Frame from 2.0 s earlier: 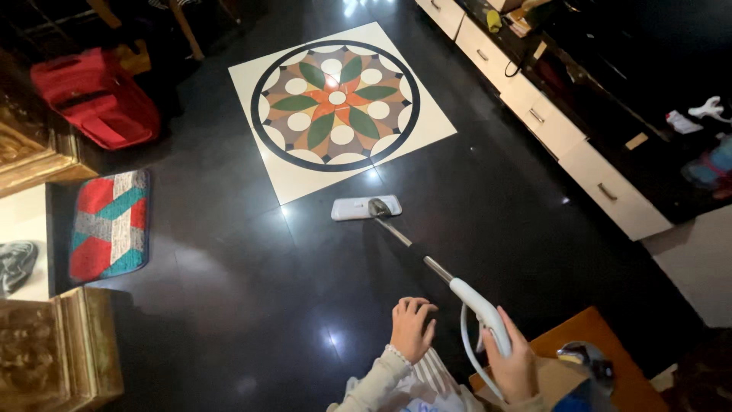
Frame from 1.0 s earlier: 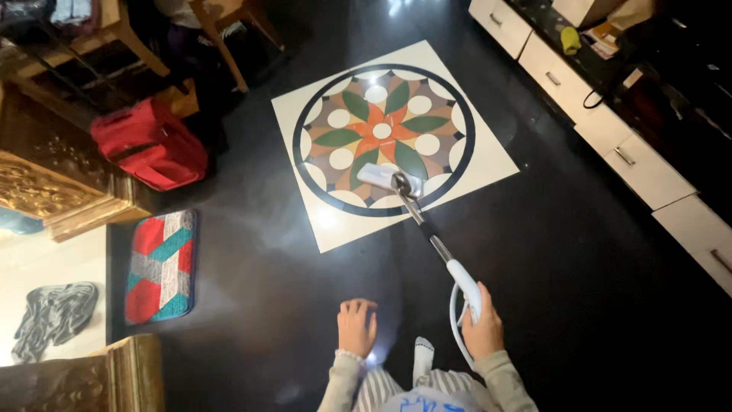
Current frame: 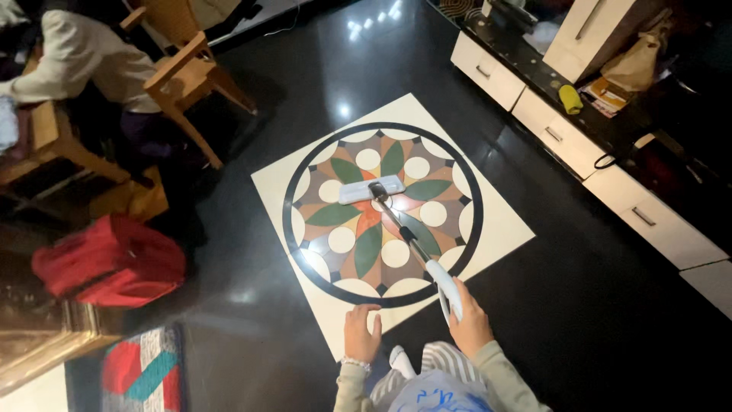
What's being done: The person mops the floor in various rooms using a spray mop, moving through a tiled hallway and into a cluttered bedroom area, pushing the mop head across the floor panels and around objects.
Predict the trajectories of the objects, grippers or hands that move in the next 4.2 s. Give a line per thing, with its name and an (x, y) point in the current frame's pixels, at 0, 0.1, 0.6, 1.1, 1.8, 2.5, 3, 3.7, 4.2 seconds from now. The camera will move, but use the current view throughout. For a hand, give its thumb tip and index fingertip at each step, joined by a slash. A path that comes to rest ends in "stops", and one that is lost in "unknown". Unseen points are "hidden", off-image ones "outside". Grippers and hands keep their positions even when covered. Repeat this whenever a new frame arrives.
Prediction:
white spray mop with flat head: (407, 235) (403, 225) (385, 145) (342, 84) outside outside outside outside outside
left hand: (379, 317)/(378, 308) (374, 304)/(373, 295) (371, 218)/(371, 211) (347, 126)/(346, 120) (251, 10)/(250, 10) outside outside outside outside
right hand: (452, 311)/(457, 278) (448, 302)/(452, 268) (429, 198)/(433, 171) (350, 140)/(364, 123) (264, 18)/(276, 10) outside outside outside outside

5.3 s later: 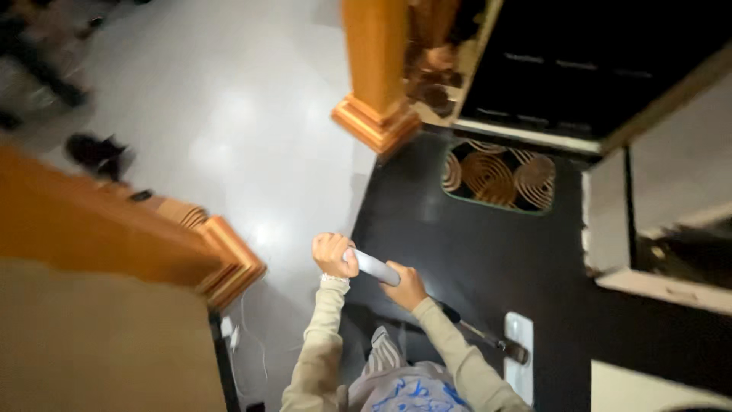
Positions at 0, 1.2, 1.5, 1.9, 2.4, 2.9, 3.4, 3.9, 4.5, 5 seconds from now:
white spray mop with flat head: (448, 312) outside outside outside outside outside outside outside outside outside
left hand: (353, 248)/(351, 248) (709, 389)/(690, 371) outside outside outside outside outside outside outside outside
right hand: (380, 281)/(384, 271) (670, 377)/(683, 379) outside outside outside outside outside outside outside outside

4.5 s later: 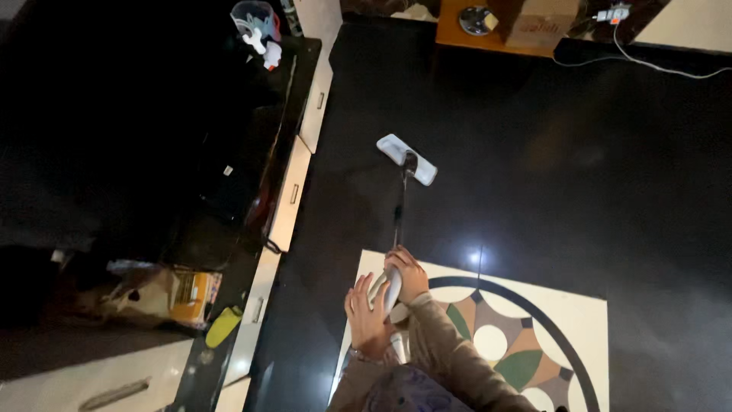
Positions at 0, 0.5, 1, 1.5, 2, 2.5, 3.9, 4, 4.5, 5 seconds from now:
white spray mop with flat head: (398, 217) (388, 112) (361, 57) (360, 26) (442, 12) outside outside outside outside outside
left hand: (384, 310)/(385, 280) (349, 179)/(348, 148) (292, 69)/(283, 26) (261, 3)/outside outside outside outside outside outside outside
right hand: (388, 274)/(386, 265) (364, 160)/(362, 153) (320, 101)/(318, 94) (292, 44)/(300, 44) (379, 26)/(385, 28) (489, 16)/(495, 12) outside outside outside outside

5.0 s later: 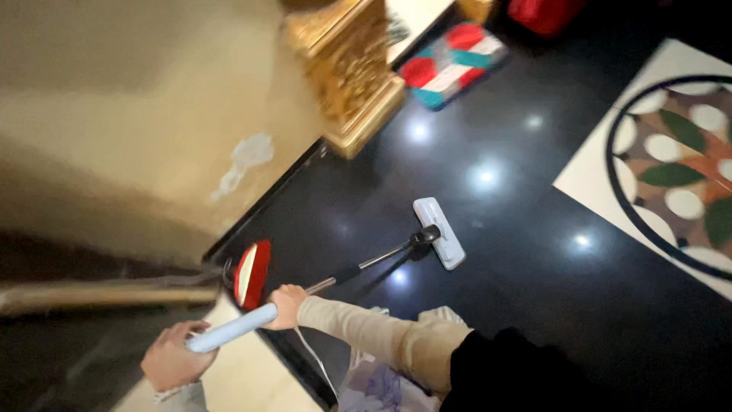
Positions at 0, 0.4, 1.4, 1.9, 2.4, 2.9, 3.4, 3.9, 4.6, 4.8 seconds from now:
white spray mop with flat head: (347, 274) (416, 252) (642, 358) outside outside outside outside outside outside outside
left hand: (215, 339)/(205, 323) (298, 251)/(299, 240) (520, 316)/(535, 308) (642, 352)/(662, 340) outside outside outside outside outside outside
right hand: (260, 324)/(273, 312) (332, 257)/(344, 253) (548, 332)/(560, 328) (653, 400)/(667, 398) outside outside outside outside outside outside

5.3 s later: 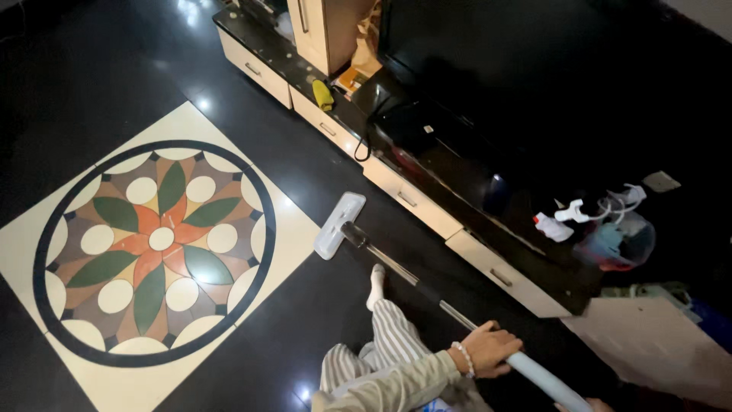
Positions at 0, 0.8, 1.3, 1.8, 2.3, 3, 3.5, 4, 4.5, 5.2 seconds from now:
white spray mop with flat head: (429, 294) (358, 173) (361, 166) (335, 152) (243, 92) (175, 31) outside outside outside outside
left hand: (508, 370)/(520, 352) (419, 206)/(415, 200) (424, 194)/(421, 183) (392, 184)/(391, 173) (294, 130)/(287, 123) (229, 71)/(217, 65) (198, 4)/outside outside outside outside
right hand: (545, 382)/(568, 381) (442, 225)/(456, 217) (454, 216)/(465, 206) (417, 203)/(426, 212) (289, 131)/(306, 138) (205, 57)/(221, 51) outside outside outside outside

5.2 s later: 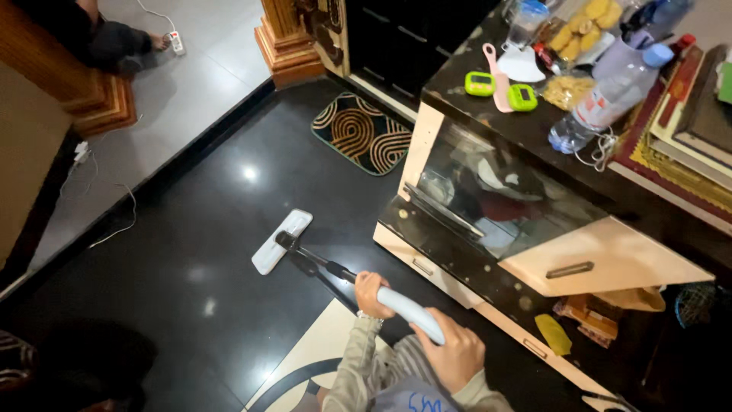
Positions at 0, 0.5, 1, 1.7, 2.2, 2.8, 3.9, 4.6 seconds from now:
white spray mop with flat head: (337, 270) (278, 210) (207, 159) (189, 196) (226, 313) outside outside outside
left hand: (395, 295)/(385, 288) (334, 232)/(324, 228) (259, 177)/(249, 175) (240, 231)/(237, 231) (245, 386)/(247, 388) outside outside outside
right hand: (415, 325)/(429, 310) (341, 246)/(353, 231) (248, 181)/(258, 164) (214, 253)/(234, 250) outside outside outside outside

